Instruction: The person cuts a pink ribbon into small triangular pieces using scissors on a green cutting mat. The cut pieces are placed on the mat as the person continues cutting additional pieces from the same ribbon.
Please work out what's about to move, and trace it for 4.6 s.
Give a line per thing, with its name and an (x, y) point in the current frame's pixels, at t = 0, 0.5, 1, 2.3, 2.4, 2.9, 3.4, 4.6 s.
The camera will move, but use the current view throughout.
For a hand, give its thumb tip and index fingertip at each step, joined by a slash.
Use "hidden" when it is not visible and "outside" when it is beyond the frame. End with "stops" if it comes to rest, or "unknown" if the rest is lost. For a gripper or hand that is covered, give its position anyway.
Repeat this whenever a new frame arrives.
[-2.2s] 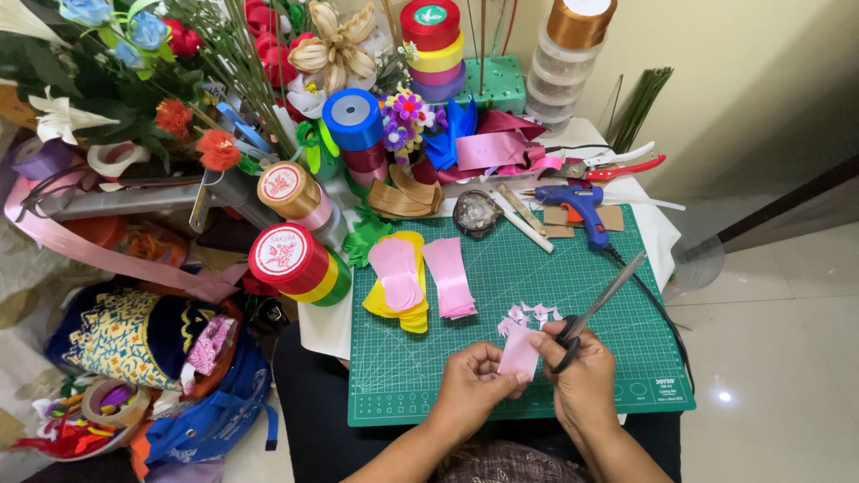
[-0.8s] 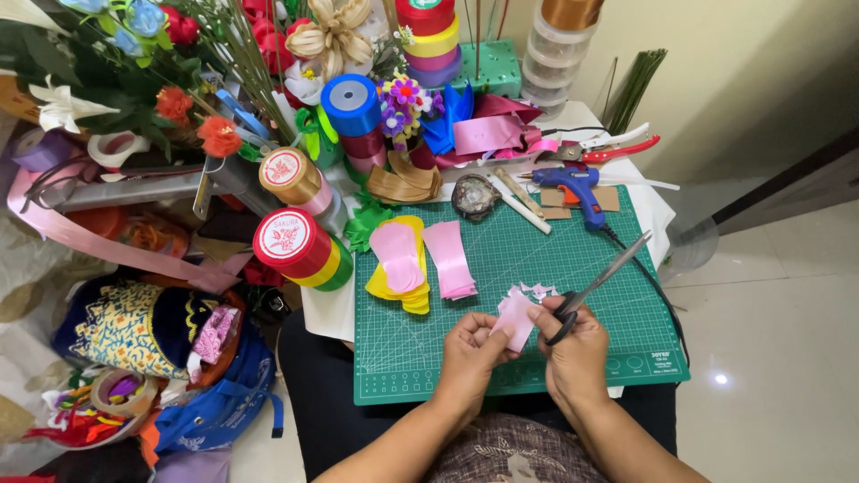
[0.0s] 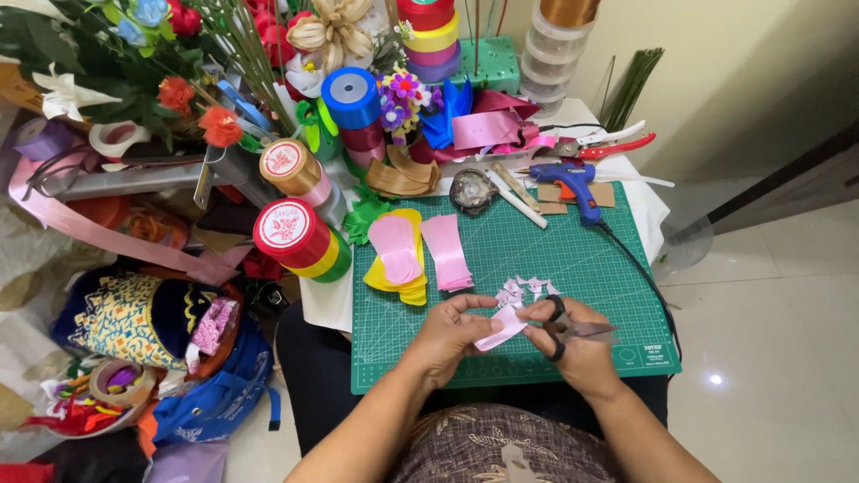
black-handled scissors: (572, 329) (552, 303) (547, 298) (549, 282) (549, 283) (555, 283) (552, 285) (520, 333)
pink ribbon piece: (501, 329) (495, 329) (492, 320) (507, 306) (508, 306) (502, 324) (504, 333) (502, 305)
left hand: (502, 325)/(498, 305) (499, 324)/(497, 319) (507, 322)/(500, 312) (500, 318)/(503, 306) (508, 324)/(515, 309) (525, 347)/(504, 304) (508, 327)/(501, 294) (501, 297)/(486, 272)
right hand: (527, 329)/(536, 320) (513, 325)/(523, 315) (513, 318)/(523, 309) (513, 313)/(519, 309) (517, 310)/(521, 310) (515, 313)/(526, 309) (516, 322)/(524, 318) (505, 361)/(510, 369)

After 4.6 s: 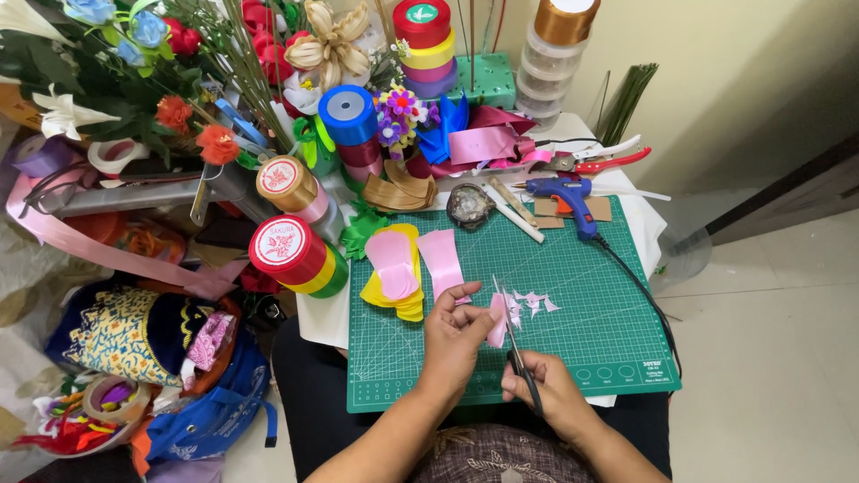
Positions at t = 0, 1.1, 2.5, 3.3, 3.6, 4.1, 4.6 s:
black-handled scissors: (515, 349) (511, 351) (521, 353) (526, 352) (548, 326) (565, 321) (565, 324)
pink ribbon piece: (497, 321) (491, 327) (492, 337) (495, 337) (506, 334) (513, 325) (392, 262)
left hand: (496, 312)/(481, 287) (489, 305)/(471, 282) (505, 318)/(486, 274) (507, 319)/(491, 273) (507, 314)/(500, 281) (499, 321)/(499, 304) (394, 268)/(370, 243)
right hand: (500, 377)/(505, 385) (496, 381)/(512, 391) (510, 386)/(525, 396) (514, 384)/(534, 402) (521, 363)/(518, 348) (523, 343)/(532, 332) (526, 348)/(530, 336)

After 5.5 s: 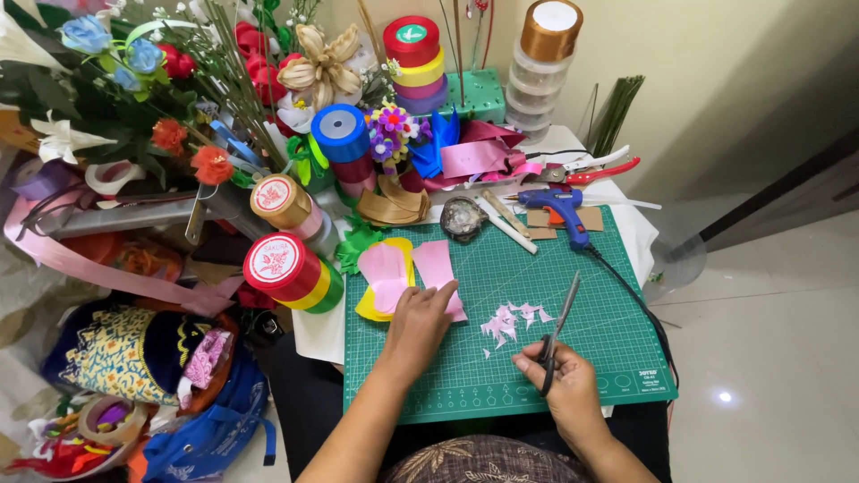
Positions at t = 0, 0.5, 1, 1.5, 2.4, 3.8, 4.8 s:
black-handled scissors: (557, 333) (559, 339) (555, 336) (547, 346) (547, 328) (538, 318) (554, 311)
pink ribbon piece: (436, 272) (437, 275) (503, 332) (494, 342) stops
left hand: (447, 313)/(454, 284) (440, 302)/(437, 273) (496, 344)/(486, 298) (484, 334)/(491, 323) (494, 344)/(486, 343) (479, 331)/(479, 335) (474, 329)/(476, 328)
right hand: (518, 362)/(523, 353) (521, 363)/(526, 347) (516, 350)/(523, 337) (505, 369)/(514, 358) (507, 344)/(518, 335) (502, 354)/(510, 337) (513, 342)/(518, 334)

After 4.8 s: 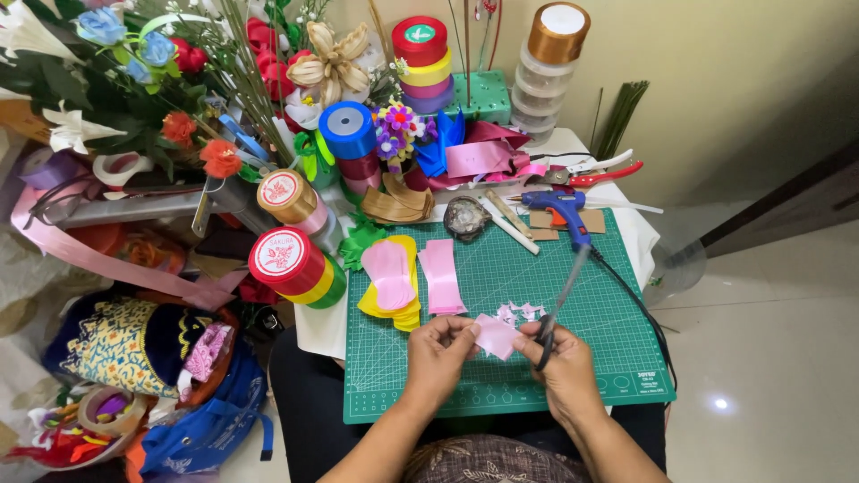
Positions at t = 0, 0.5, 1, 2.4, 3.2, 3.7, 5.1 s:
black-handled scissors: (557, 311) (541, 319) (552, 312) (508, 383) (544, 306) (558, 308) (552, 314)
pink ribbon piece: (497, 337) (497, 335) (500, 335) (492, 327) (512, 353) (516, 356) (506, 356)
left hand: (477, 327)/(479, 327) (477, 326)/(478, 326) (480, 328)/(481, 328) (498, 338)/(483, 320) (511, 369)/(487, 302) (504, 346)/(510, 319) (508, 345)/(507, 353)
right hand: (515, 341)/(521, 333) (502, 350)/(518, 349) (511, 344)/(519, 326) (509, 358)/(513, 346) (510, 340)/(517, 336) stops

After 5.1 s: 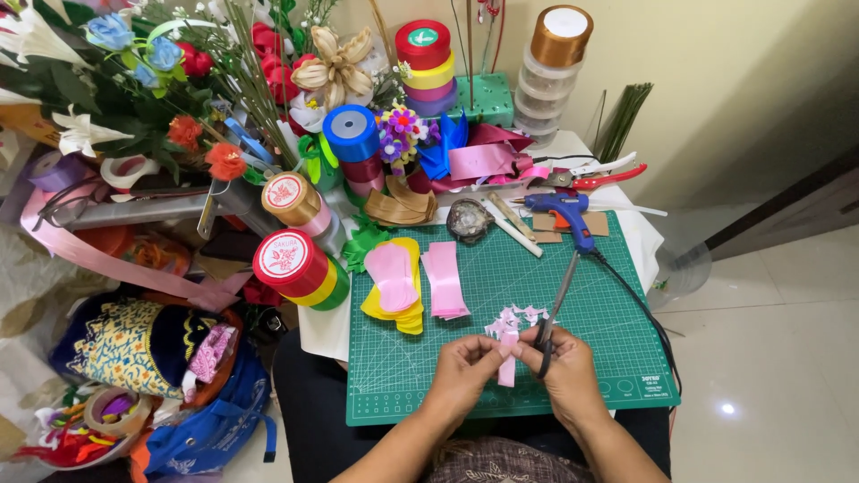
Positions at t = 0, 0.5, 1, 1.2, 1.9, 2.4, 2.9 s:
black-handled scissors: (553, 317) (512, 364) (508, 362) (508, 362) (506, 362) (507, 366) (514, 366)
pink ribbon piece: (507, 358) (486, 335) (488, 337) (488, 337) (485, 338) (483, 341) (489, 349)
left hand: (509, 347)/(508, 355) (484, 324)/(483, 336) (487, 323)/(489, 335) (487, 324)/(489, 335) (485, 325)/(487, 332) (481, 322)/(483, 329) (495, 327)/(493, 340)
right hand: (515, 346)/(523, 338) (502, 400)/(500, 398) (497, 395)/(499, 405) (496, 392)/(504, 412) (495, 395)/(507, 409) (494, 397)/(506, 409) (502, 400)/(515, 408)

